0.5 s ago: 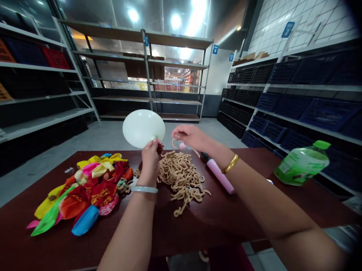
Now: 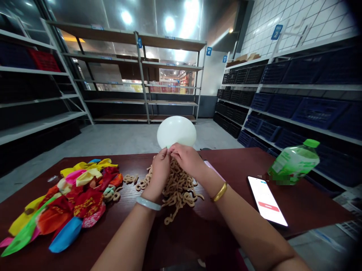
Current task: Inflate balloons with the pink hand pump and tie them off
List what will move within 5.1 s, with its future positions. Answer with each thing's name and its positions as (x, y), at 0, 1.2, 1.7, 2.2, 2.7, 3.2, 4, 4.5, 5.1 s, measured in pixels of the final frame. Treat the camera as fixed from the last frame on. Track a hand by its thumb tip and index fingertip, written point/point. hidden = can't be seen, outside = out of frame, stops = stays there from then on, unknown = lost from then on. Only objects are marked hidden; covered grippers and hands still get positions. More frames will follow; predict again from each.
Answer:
white balloon: (176, 132) (137, 124) (167, 118) (167, 122) (180, 133) (176, 134) (179, 133) (179, 128) (179, 134)
tan balloon clip: hidden hidden (169, 152) (170, 158) (177, 161) (181, 162) (181, 156) (180, 159) (180, 161)
right hand: (173, 154)/(169, 153) (164, 152)/(162, 153) (168, 149)/(169, 149) (173, 158)/(172, 160) (180, 159)/(179, 158) (183, 157)/(183, 159) (184, 156)/(181, 150) (185, 155)/(181, 155) (181, 157)/(182, 155)

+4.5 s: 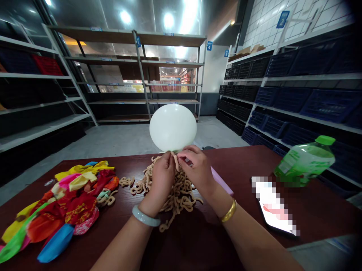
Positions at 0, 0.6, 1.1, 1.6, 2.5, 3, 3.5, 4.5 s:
white balloon: (173, 128) (174, 134) (177, 130) (174, 129) (169, 124) (195, 134) (153, 133) (164, 130)
tan balloon clip: (175, 161) (176, 164) (178, 160) (174, 161) (190, 159) hidden hidden (165, 139)
left hand: (173, 155)/(176, 160) (176, 160)/(178, 163) (178, 157)/(179, 165) (178, 156)/(179, 161) (187, 160)/(188, 168) (194, 168)/(188, 171) (183, 156)/(178, 167) (167, 154)/(171, 157)
right hand: (180, 157)/(176, 157) (176, 159)/(178, 156) (183, 157)/(182, 159) (178, 157)/(179, 154) (190, 148)/(192, 150) unknown

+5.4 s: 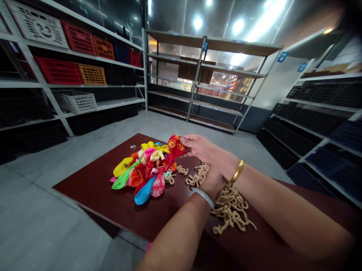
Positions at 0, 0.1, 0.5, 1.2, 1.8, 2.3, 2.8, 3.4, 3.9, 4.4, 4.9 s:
red balloon with gold print: (175, 147) (190, 143) (235, 146) (229, 157) (206, 148) (212, 150) (220, 152) (226, 151) (230, 153) (219, 153) (190, 135)
pink hand pump: (269, 206) (269, 206) (269, 206) (269, 206) (245, 176) (241, 182) (242, 182) (245, 181) (246, 183) (236, 178) (238, 183)
right hand: (179, 140)/(177, 144) (194, 136)/(192, 138) (239, 140)/(237, 143) (254, 168)/(260, 173) (249, 181)/(250, 170) (247, 190)/(247, 178) (247, 189)/(248, 175) (250, 189)/(249, 174) (252, 190)/(247, 176) (240, 191)/(243, 168) (244, 192)/(243, 173)

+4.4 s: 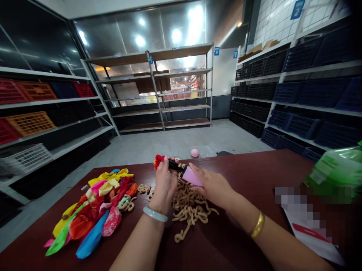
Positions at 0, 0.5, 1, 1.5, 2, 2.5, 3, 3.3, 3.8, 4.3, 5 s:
red balloon with gold print: (159, 161) (126, 155) (154, 157) (127, 159) (144, 154) (132, 157) (136, 155) (120, 154) (151, 156) (122, 157) (120, 155)
pink hand pump: (192, 175) (197, 179) (197, 176) (200, 175) (196, 177) (202, 175) (198, 177) (202, 175) (197, 179) (201, 177) (200, 178)
left hand: (169, 156)/(169, 159) (143, 154)/(144, 155) (176, 159)/(175, 163) (148, 156)/(149, 160) (166, 158)/(166, 162) (155, 157)/(155, 161) (161, 158)/(160, 161) (147, 157)/(146, 160) (174, 162)/(175, 166) (150, 158)/(149, 162) (149, 158)/(149, 161)
right hand: (194, 188)/(191, 164) (200, 186)/(196, 167) (201, 182)/(202, 174) (206, 181)/(205, 171) (196, 183)/(199, 174) (205, 180)/(205, 171) (199, 182)/(202, 174) (204, 181)/(205, 172) (199, 183)/(201, 176) (203, 184)/(206, 176) (201, 184)/(204, 177)

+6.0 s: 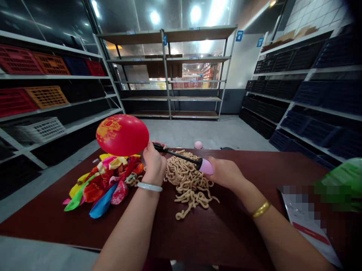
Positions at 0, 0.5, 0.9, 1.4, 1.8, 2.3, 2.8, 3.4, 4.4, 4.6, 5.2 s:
red balloon with gold print: (123, 135) (126, 137) (129, 138) (145, 136) (152, 134) (124, 138) (154, 136) (127, 135) (122, 135) (141, 134) (159, 134)
right hand: (206, 172)/(210, 166) (205, 173)/(208, 166) (206, 169)/(212, 164) (211, 169)/(213, 162) (203, 170)/(207, 164) (208, 172)/(212, 166) (206, 173)/(208, 166) (208, 173)/(213, 167) (208, 174)/(213, 168) (208, 175)/(212, 168) (201, 175)/(196, 158)

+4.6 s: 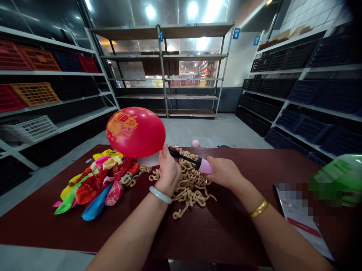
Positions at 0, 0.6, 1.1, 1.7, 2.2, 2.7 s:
red balloon with gold print: (136, 132) (154, 132) (133, 131) (146, 120) (131, 114) (146, 117)
pink hand pump: (205, 166) (200, 169) (203, 169) (221, 163) (236, 178) (236, 178)
left hand: (168, 143)/(167, 147) (182, 149)/(183, 151) (167, 143)/(168, 145) (170, 139)/(169, 143) (166, 136)/(166, 138) (172, 139)/(170, 142)
right hand: (205, 173)/(209, 167) (198, 173)/(193, 156) (199, 172)/(198, 159) (217, 168)/(221, 159) (193, 175)/(192, 174) (202, 158)/(199, 161)

